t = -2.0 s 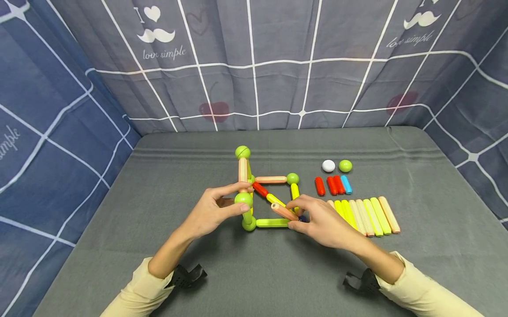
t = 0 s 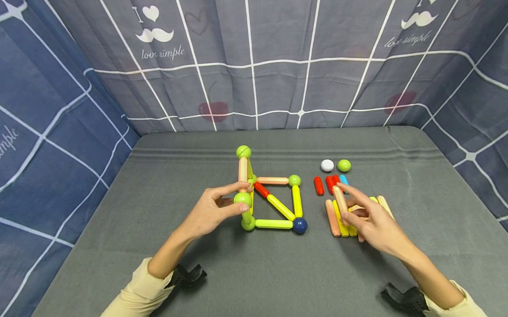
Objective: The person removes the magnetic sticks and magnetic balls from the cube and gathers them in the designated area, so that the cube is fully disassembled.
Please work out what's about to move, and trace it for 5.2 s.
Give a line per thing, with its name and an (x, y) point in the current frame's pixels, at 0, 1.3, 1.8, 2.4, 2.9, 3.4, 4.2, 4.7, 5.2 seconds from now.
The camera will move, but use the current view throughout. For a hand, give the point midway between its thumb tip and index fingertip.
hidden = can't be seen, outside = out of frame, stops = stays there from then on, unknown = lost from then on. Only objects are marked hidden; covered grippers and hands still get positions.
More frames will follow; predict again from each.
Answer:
long peach magnetic stick: (341, 203) (395, 209) stops
green magnetic ball: (243, 201) (243, 201) (243, 201) (243, 201) (243, 201) (245, 200) (251, 205) (262, 204) (285, 203)
long lime-green magnetic stick: (247, 216) (247, 216) (247, 216) (247, 216) (247, 216) (249, 216) (254, 220) (263, 219) (282, 216)
long peach magnetic stick: (243, 172) (243, 172) (243, 172) (243, 172) (243, 172) (243, 172) (242, 179) (246, 183) (255, 192)
left hand: (246, 197) (246, 197) (247, 197) (248, 198) (248, 198) (250, 199) (240, 170) (231, 164) (230, 183)
right hand: (339, 200) (394, 204) (395, 209) (371, 207) (305, 228) (298, 224) (298, 215) (300, 200) (290, 177)

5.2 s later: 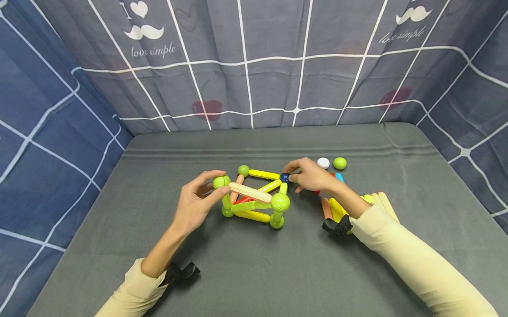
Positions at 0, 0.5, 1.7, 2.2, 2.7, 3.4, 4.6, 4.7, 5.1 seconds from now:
green magnetic ball: (280, 203) (285, 201) (288, 198) (291, 198) (304, 184) (348, 159) (353, 163) stops
short lime-green magnetic stick: (264, 205) (267, 206) (270, 207) (273, 208) stops
long lime-green magnetic stick: (244, 207) (245, 211) (249, 214) stops
left hand: (224, 183) (226, 196) (229, 203) (227, 200) (226, 200) (226, 199) (229, 196) stops
right hand: (285, 176) (280, 176) (278, 203) (281, 201) (295, 187) (344, 157) (352, 160) stops

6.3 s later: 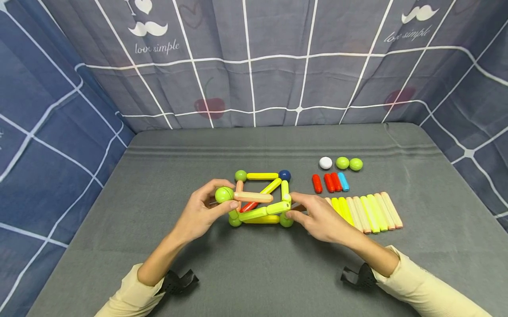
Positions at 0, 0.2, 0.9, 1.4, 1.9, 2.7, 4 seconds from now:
long lime-green magnetic stick: (288, 210) (289, 205) (301, 199) (329, 198) (394, 195) (399, 208) (401, 213)
right hand: (285, 216) (287, 214) (296, 203) (327, 191) (390, 186) (394, 198) (280, 213)

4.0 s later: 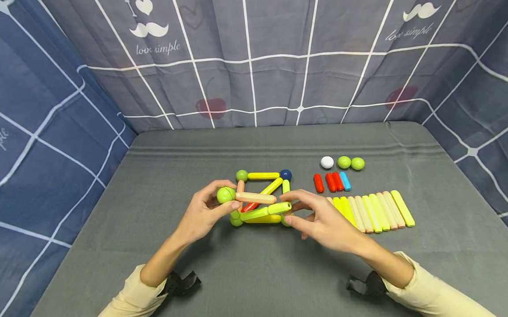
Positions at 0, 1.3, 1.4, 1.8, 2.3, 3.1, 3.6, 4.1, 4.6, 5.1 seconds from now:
short lime-green magnetic stick: (280, 208) (294, 204) (297, 204) (323, 193) (353, 181) stops
right hand: (281, 213) (291, 203) (293, 201) (323, 188) (351, 177) (353, 178) (352, 178) (349, 175) (282, 197) (256, 201)

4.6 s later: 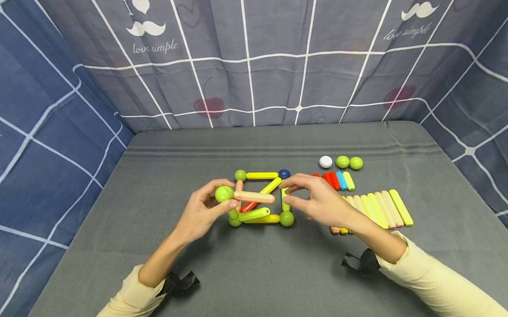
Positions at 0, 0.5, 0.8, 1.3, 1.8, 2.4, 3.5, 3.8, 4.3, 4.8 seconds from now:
long peach magnetic stick: (254, 196) (252, 200) (253, 201) (272, 193) (302, 195) (356, 192) (408, 205) stops
right hand: (281, 197) (255, 202) (256, 205) (274, 196) (304, 191) (357, 187) (407, 205) (410, 200) (365, 200) (275, 217)

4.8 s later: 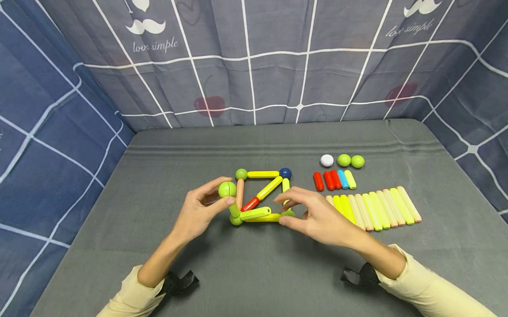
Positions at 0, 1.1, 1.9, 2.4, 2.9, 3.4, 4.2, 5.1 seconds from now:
long lime-green magnetic stick: (256, 213) (258, 211) (316, 196) (385, 195) (417, 197) (418, 203) hidden (417, 203)
left hand: (231, 192) (230, 194) (230, 195) (230, 195) (232, 196) (231, 195) (234, 207) (235, 209)
right hand: (276, 215) (268, 213) (321, 185) (383, 182) (415, 183) (415, 190) (363, 180) (230, 195)

